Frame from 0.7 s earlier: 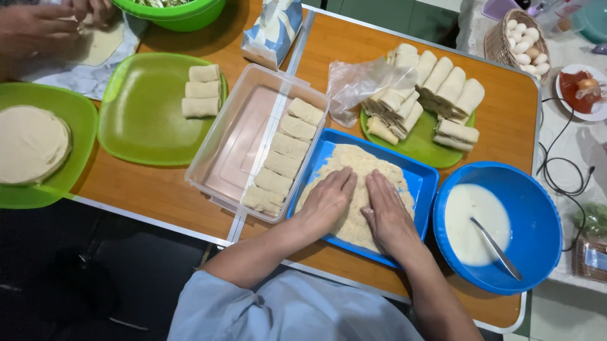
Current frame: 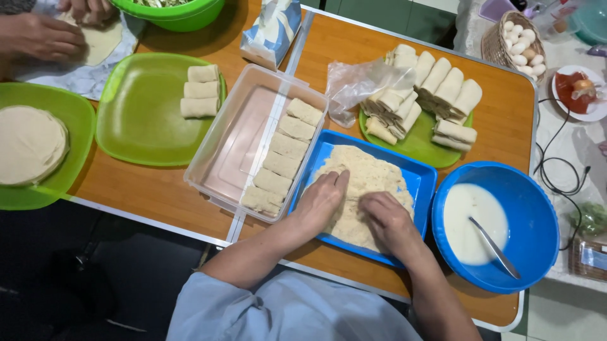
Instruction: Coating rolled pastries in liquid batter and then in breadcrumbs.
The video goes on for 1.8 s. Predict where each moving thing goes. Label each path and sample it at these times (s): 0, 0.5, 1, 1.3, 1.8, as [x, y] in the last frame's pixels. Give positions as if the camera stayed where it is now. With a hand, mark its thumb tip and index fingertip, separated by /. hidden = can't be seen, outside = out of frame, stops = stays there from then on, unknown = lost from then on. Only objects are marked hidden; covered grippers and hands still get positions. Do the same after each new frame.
breadcrumb-coated rolled pastry: [357, 190] [359, 188] [368, 186] [366, 189] [359, 191]
left hand: [334, 196]/[344, 171] [338, 195]/[351, 168] [346, 199]/[361, 183] [351, 205]/[353, 183] [333, 201]/[343, 179]
right hand: [364, 221]/[360, 212] [362, 211]/[367, 174] [375, 206]/[376, 182] [369, 213]/[382, 180] [379, 205]/[379, 195]

